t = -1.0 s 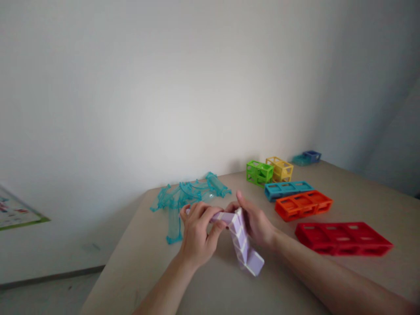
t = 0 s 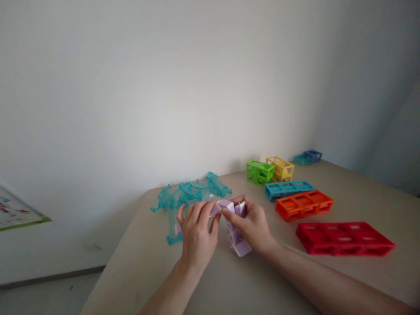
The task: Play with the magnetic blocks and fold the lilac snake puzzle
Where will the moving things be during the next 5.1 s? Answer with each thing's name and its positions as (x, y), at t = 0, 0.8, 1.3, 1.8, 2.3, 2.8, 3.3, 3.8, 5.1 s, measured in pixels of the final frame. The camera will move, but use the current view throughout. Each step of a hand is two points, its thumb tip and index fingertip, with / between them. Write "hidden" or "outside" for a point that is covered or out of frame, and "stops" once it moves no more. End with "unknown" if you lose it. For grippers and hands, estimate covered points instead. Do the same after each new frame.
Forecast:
lilac and white snake puzzle: (232, 219) (228, 213) (226, 214) (212, 224) (210, 205) (215, 211) (217, 213) (208, 204) (208, 209)
left hand: (216, 213)/(217, 203) (214, 210)/(222, 224) (219, 217)/(215, 200) (210, 203)/(212, 204) (211, 207)/(212, 209) (210, 203)/(213, 209) (220, 212)/(223, 219) (201, 203)/(195, 199) (201, 212)/(200, 200)
right hand: (223, 211)/(231, 208) (227, 210)/(224, 202) (226, 206)/(226, 206) (221, 213)/(213, 224) (224, 205)/(223, 223) (228, 200)/(233, 208) (232, 208)/(232, 195) (238, 197)/(225, 202) (226, 218)/(221, 201)

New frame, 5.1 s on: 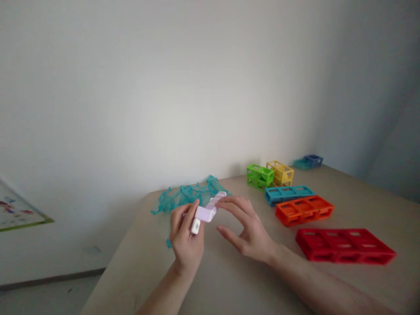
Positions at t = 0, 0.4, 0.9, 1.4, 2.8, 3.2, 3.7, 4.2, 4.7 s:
lilac and white snake puzzle: (206, 213) (215, 222) (227, 219) (234, 218) (219, 211) (220, 211) (220, 214) (218, 233) (220, 238)
left hand: (199, 216)/(199, 203) (208, 225)/(210, 217) (224, 236)/(220, 207) (229, 230)/(225, 215) (216, 220)/(212, 205) (211, 217)/(212, 205) (206, 212)/(217, 226) (219, 218)/(220, 220) (214, 216)/(217, 223)
right hand: (224, 222)/(219, 204) (225, 214)/(222, 213) (231, 203)/(223, 208) (240, 191)/(225, 205) (218, 216)/(216, 218) (220, 212)/(219, 216) (220, 220)/(219, 216) (219, 215)/(215, 216) (219, 218)/(215, 213)

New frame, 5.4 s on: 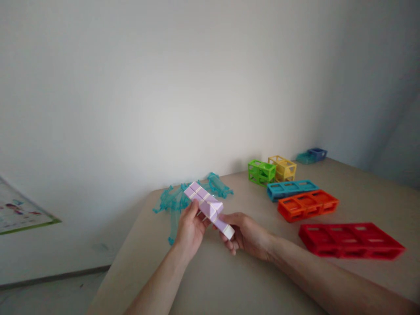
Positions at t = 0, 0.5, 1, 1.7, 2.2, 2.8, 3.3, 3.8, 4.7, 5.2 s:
lilac and white snake puzzle: (209, 207) (208, 219) (202, 212) (207, 211) (208, 212) (209, 217) (208, 217) (212, 216) stops
left hand: (196, 199)/(201, 201) (203, 208)/(208, 197) (200, 207)/(200, 193) (205, 208)/(204, 201) (201, 204)/(203, 202) (210, 214)/(212, 204) (207, 210)/(216, 204) (212, 210)/(218, 205) (212, 213)/(217, 210) (210, 211)/(215, 212)
right hand: (219, 217)/(215, 229) (219, 230)/(219, 253) (219, 229)/(214, 221) (221, 220)/(221, 217) (222, 217)/(226, 221) (223, 238)/(224, 234) (222, 225)/(224, 222) (224, 210)/(227, 215) (222, 217)/(231, 223) (221, 221)/(224, 226)

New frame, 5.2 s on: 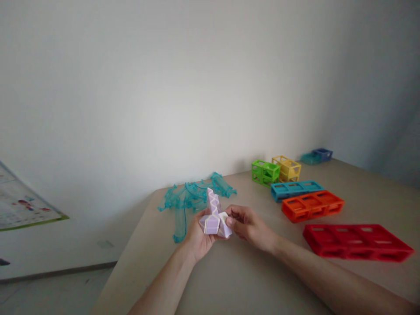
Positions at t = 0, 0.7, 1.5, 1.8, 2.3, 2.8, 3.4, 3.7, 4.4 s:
lilac and white snake puzzle: (215, 217) (220, 205) (233, 252) (232, 256) stops
straight translucent teal track piece: (223, 185) (223, 185) (223, 185) (223, 185) (218, 185) (220, 181) (215, 183) (217, 190) (239, 168)
left hand: (213, 210)/(218, 211) (222, 214)/(215, 201) (214, 218)/(219, 213) (209, 212)/(213, 208) (214, 207)/(215, 198) (211, 205)/(208, 193) (213, 207)/(209, 195) (212, 205)/(208, 199) (207, 202)/(203, 197)
right hand: (224, 219)/(227, 224) (229, 205)/(229, 196) (226, 234)/(222, 225) (237, 205)/(230, 198) (225, 195)/(222, 190) (229, 186)/(229, 187) (225, 189)/(222, 187) (218, 205)/(214, 199) (230, 187)/(232, 187)

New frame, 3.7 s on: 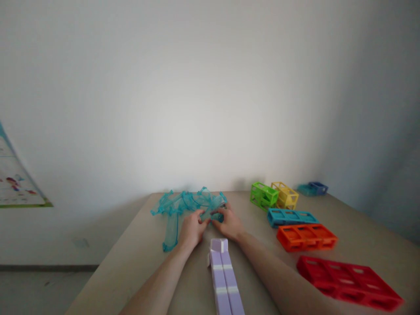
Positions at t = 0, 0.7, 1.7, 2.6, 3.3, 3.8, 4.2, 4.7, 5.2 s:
straight translucent teal track piece: (217, 205) (242, 187) (222, 202) (213, 198) (222, 190) (211, 198) (210, 199) (235, 194) (236, 204)
straight translucent teal track piece: hidden (204, 206) (204, 212) (206, 200) (199, 195) (207, 201) (206, 202) (233, 196) (234, 205)
left hand: (208, 219)/(205, 212) (204, 215)/(200, 209) (198, 212)/(208, 209) (211, 213)/(213, 212) (204, 209)/(206, 208) (210, 212)/(215, 211) (209, 212)/(213, 209) (207, 214)/(211, 207) (203, 223)/(209, 217)
right hand: (215, 220)/(212, 214) (231, 204)/(232, 204) (224, 208)/(223, 212) (218, 215)/(211, 207) (221, 209)/(215, 208) (216, 214)/(209, 216) (214, 216)/(209, 217) (235, 203)/(236, 195) (238, 211)/(242, 205)

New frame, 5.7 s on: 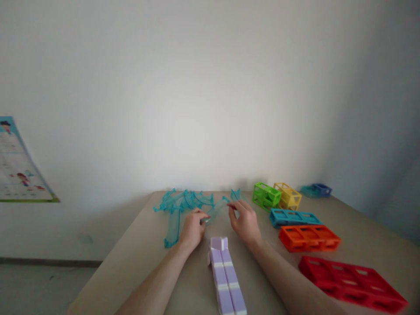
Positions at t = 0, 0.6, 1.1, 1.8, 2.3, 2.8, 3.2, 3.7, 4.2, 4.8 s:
curved translucent teal track piece: (217, 210) (229, 200) (223, 208) (219, 207) (219, 208) (219, 211) (217, 206) (210, 210) (205, 205) (201, 206)
curved translucent teal track piece: (173, 227) (173, 227) (173, 227) (166, 224) (179, 213) (184, 208) (200, 209) (205, 210) (202, 205) (199, 208)
left hand: (203, 223)/(212, 218) (219, 221)/(222, 215) unknown
right hand: (231, 209)/(226, 206) (223, 207)/(222, 207) (221, 210)/(221, 214) (219, 212)/(219, 218) (219, 212)/(219, 218) (221, 213)/(217, 211) (217, 216)/(214, 204) (213, 222)/(208, 211) (214, 219)/(213, 204) (226, 208)/(225, 201)

